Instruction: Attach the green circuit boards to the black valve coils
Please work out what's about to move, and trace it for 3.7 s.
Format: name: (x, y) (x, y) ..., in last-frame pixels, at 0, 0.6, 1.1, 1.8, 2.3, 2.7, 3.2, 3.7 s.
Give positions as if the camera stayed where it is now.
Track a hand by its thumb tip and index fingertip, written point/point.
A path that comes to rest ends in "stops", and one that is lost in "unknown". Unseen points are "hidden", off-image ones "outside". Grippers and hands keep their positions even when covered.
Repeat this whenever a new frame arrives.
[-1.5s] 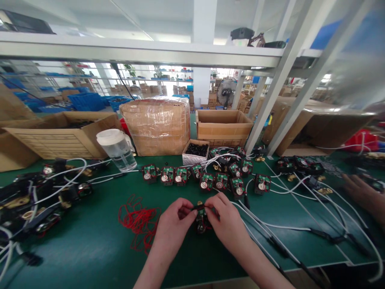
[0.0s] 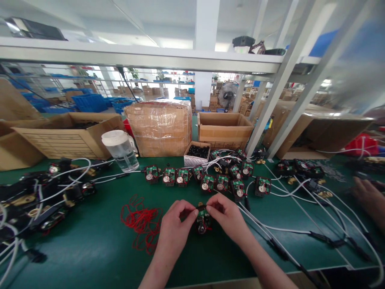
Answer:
left hand: (196, 210)/(195, 215) (195, 210)/(195, 215) (196, 211)/(196, 216) (195, 211)/(196, 215) (192, 214)/(196, 211) (194, 212)/(197, 212) (193, 216)/(196, 210) (193, 220)/(195, 211)

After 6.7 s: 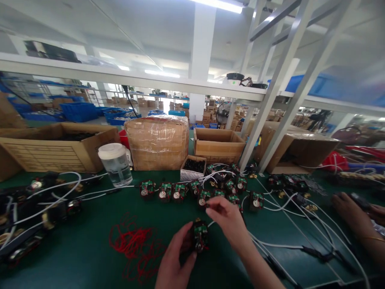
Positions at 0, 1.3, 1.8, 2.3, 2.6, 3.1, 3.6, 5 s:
small black plastic part: (207, 206) (205, 240) hidden hidden hidden hidden hidden hidden
right hand: (205, 207)/(205, 204) (208, 243)/(210, 245) (211, 241)/(214, 246) (208, 242)/(209, 249) (207, 242)/(210, 245) (206, 240)/(205, 246) (208, 240)/(204, 246) (207, 223)/(201, 226)

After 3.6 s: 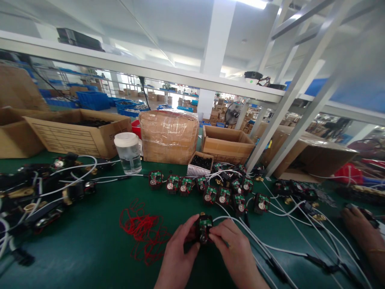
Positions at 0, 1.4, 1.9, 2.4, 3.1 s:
black valve unit with green circuit board and white cable: (205, 229) (211, 230) (265, 238) (304, 231) (290, 226)
right hand: (213, 235)/(209, 239) (212, 219)/(205, 220) (245, 238)/(232, 217) (294, 219)/(269, 217) (289, 212)/(284, 212)

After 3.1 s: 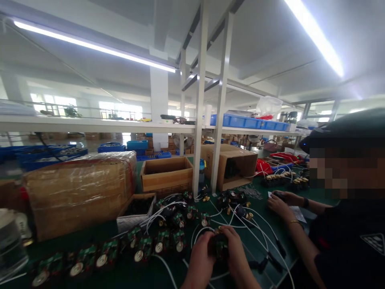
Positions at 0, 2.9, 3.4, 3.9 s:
black valve unit with green circuit board and white cable: (220, 246) hidden hidden (212, 228)

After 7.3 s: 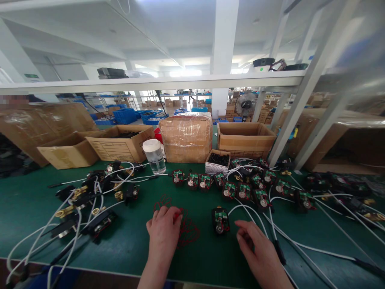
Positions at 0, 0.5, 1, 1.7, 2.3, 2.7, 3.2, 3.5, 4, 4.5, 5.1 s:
thin red rubber ring: hidden (155, 203) (163, 198) hidden hidden hidden (199, 211) (209, 227) (215, 241) (211, 257) (212, 259)
left hand: (179, 216)/(181, 215) (151, 200)/(153, 200) (167, 196)/(165, 190) (166, 195)/(164, 191) (165, 195)/(164, 189) (166, 191)/(165, 191) (199, 209)/(196, 211) (212, 221)/(201, 220) (197, 218)/(207, 226) (203, 220)/(224, 219) (194, 223)/(219, 215)
right hand: (240, 235)/(233, 225) (238, 239)/(233, 230) (240, 238)/(234, 229) (240, 239)/(232, 230) (237, 242)/(229, 233) (240, 243)/(232, 234) (212, 229)/(207, 216) (208, 231)/(208, 229) (230, 232)/(229, 236) (222, 255)/(221, 256) (233, 240)/(227, 245)

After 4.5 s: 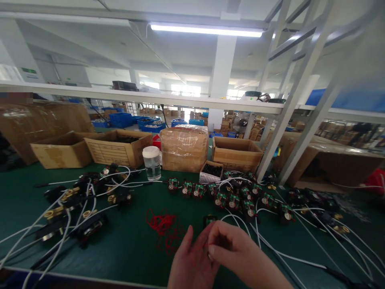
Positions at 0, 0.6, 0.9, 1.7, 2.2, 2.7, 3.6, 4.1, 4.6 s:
thin red rubber ring: (202, 257) (202, 261) (204, 260) (212, 264) (217, 247) (217, 248) (211, 222) (210, 220) (210, 218)
left hand: (196, 225)/(215, 224) (187, 228)/(211, 221) (191, 225)/(214, 219) (200, 226)/(227, 231) (208, 243)/(219, 240) (212, 254)/(214, 249) (204, 221)/(207, 226) (203, 219)/(205, 222) (204, 216)/(207, 218)
right hand: (211, 254)/(211, 254) (221, 244)/(216, 248) (225, 231)/(218, 232) (216, 249)/(209, 251) (224, 250)/(223, 257) (224, 248)/(222, 253) (218, 224)/(216, 228) (218, 220)/(214, 223) (219, 219)/(214, 221)

